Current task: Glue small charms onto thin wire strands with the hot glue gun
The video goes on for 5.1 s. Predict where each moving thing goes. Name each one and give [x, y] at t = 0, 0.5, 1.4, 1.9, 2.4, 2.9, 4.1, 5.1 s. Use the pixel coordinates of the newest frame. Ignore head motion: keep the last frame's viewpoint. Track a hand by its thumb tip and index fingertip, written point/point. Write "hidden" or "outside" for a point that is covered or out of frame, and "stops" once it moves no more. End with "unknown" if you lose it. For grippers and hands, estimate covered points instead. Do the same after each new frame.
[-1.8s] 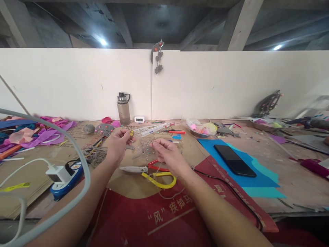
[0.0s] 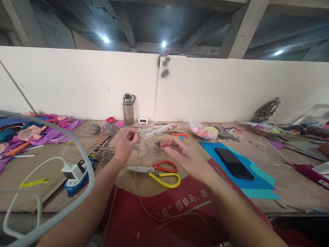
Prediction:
blue hot glue gun: [160, 144] [160, 144] [160, 144] [160, 144] [160, 144] [160, 144] [170, 134] [157, 138]
small yellow bead charm: [138, 135] [144, 137] [143, 138] [151, 143] [155, 144] [150, 142] [138, 135] [139, 136]
thin grey string: [141, 199] [137, 188] [147, 194] [156, 194] [157, 195] [157, 197] stops
left hand: [138, 135]/[137, 133] [145, 137]/[143, 137] [143, 135]/[142, 139] [149, 140]/[149, 142] [154, 140]/[156, 144] [150, 139]/[149, 142] [139, 133]/[138, 136] [140, 133]/[138, 136]
right hand: [165, 149]/[162, 142] [150, 142]/[150, 142] [155, 146]/[153, 153] [157, 144]/[156, 140] [157, 143]/[158, 149] [156, 146]/[154, 147] [170, 143]/[169, 139] [159, 148]/[157, 140]

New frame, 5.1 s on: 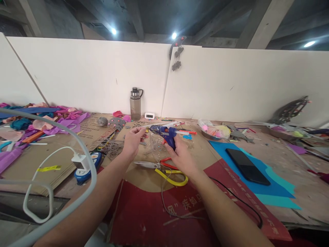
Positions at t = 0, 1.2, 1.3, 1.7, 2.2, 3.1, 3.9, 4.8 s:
blue hot glue gun: [167, 133] [164, 135] [164, 135] [170, 131] [176, 141] hidden hidden hidden
small yellow bead charm: [147, 130] [147, 131] [147, 131] [145, 129] [152, 131] [159, 139] [162, 143] [158, 141]
left hand: [148, 127]/[146, 130] [147, 128]/[147, 131] [147, 128]/[146, 131] [145, 127]/[144, 130] [152, 130]/[150, 132] [160, 137]/[158, 139] [163, 144]/[164, 141] [157, 140]/[157, 141]
right hand: [167, 144]/[165, 136] [166, 144]/[165, 139] [166, 144]/[165, 139] [168, 142]/[168, 136] [176, 143]/[180, 145] [164, 137]/[162, 138] [167, 141]/[165, 142] [164, 142]/[163, 144]

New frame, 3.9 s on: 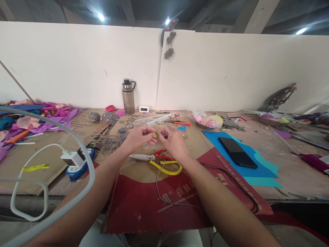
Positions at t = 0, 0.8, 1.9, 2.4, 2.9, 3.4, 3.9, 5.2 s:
blue hot glue gun: hidden hidden [169, 136] [168, 120] [157, 126] [156, 127] [155, 127] [172, 131]
small yellow bead charm: [155, 135] [151, 134] [136, 119] [139, 122] stops
left hand: [156, 136]/[157, 133] [150, 133]/[150, 134] [136, 118]/[134, 121] [138, 121]/[135, 124] [139, 121]/[136, 124] [140, 122]/[136, 126] [139, 123]/[136, 127] [138, 121]/[137, 122]
right hand: [160, 133]/[158, 134] [157, 135]/[156, 137] [171, 140]/[174, 143] [167, 131]/[166, 124] [160, 137]/[158, 130] [158, 137]/[157, 131] [158, 137]/[157, 129] [173, 137]/[176, 139]

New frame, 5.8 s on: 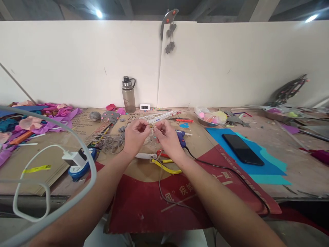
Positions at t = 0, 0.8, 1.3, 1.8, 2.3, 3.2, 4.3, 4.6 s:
small yellow bead charm: [151, 126] [153, 129] [154, 129] [155, 131] [154, 129] [157, 132] [134, 116] [140, 119]
left hand: [149, 127]/[148, 126] [152, 127]/[151, 128] [153, 128]/[153, 129] [155, 131]/[154, 132] [154, 127]/[153, 129] [159, 130]/[158, 132] [133, 115]/[133, 116] [140, 118]/[139, 120]
right hand: [154, 129]/[156, 127] [157, 128]/[156, 129] [158, 127]/[156, 130] [158, 130]/[156, 131] [157, 128]/[158, 132] [160, 131]/[160, 133] [180, 127]/[181, 132] [178, 139]/[178, 139]

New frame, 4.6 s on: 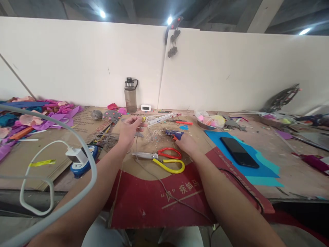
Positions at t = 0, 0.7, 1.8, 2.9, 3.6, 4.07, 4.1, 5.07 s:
blue hot glue gun: [176, 135] [164, 123] [162, 124] [164, 125] [168, 123] [177, 129] [177, 130] [185, 137]
small yellow bead charm: [143, 119] [144, 121] [145, 121] [145, 121] [143, 119] [147, 122] [148, 122] [155, 127]
left hand: [143, 118]/[142, 120] [144, 119]/[142, 121] [145, 119]/[143, 121] [145, 119]/[143, 121] [143, 119]/[141, 121] [146, 121]/[145, 124] [146, 122]/[145, 124] [154, 126]/[152, 128]
right hand: [178, 140]/[178, 140] [163, 134]/[161, 132] [162, 135]/[161, 131] [163, 134]/[162, 129] [164, 134]/[164, 132] [178, 135]/[180, 137] [178, 135]/[180, 137] [160, 127]/[160, 128]

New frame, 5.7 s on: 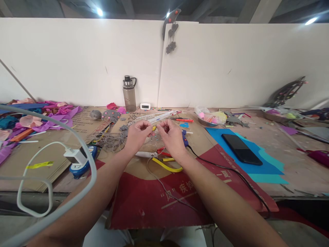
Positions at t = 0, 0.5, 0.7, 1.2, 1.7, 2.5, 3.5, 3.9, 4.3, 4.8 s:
blue hot glue gun: [184, 137] [184, 137] [184, 137] [184, 137] [184, 137] [184, 137] [184, 137] [184, 137] [184, 137] [174, 132]
small yellow bead charm: [154, 128] [158, 129] [158, 131] [157, 135] [156, 136] [157, 134] [157, 134] [146, 123] [124, 112] [127, 111]
thin grey string: [160, 181] [160, 181] [160, 180] [159, 180] [160, 181] [159, 181] [160, 181] [159, 181] [122, 146] [153, 178]
left hand: [154, 126]/[153, 128] [157, 127]/[158, 126] [158, 132]/[158, 132] [158, 133]/[158, 137] [157, 137]/[158, 137] [158, 134]/[159, 135] [159, 133]/[158, 134] [147, 121]/[146, 123] [123, 111]/[122, 112] [125, 111]/[126, 112]
right hand: [159, 125]/[159, 128] [164, 127]/[162, 130] [162, 130]/[161, 132] [161, 132]/[160, 135] [160, 134]/[159, 135] [161, 131]/[160, 133] [161, 131]/[160, 132] [156, 136]/[153, 138] [143, 155]/[140, 158] [171, 129]/[173, 135]

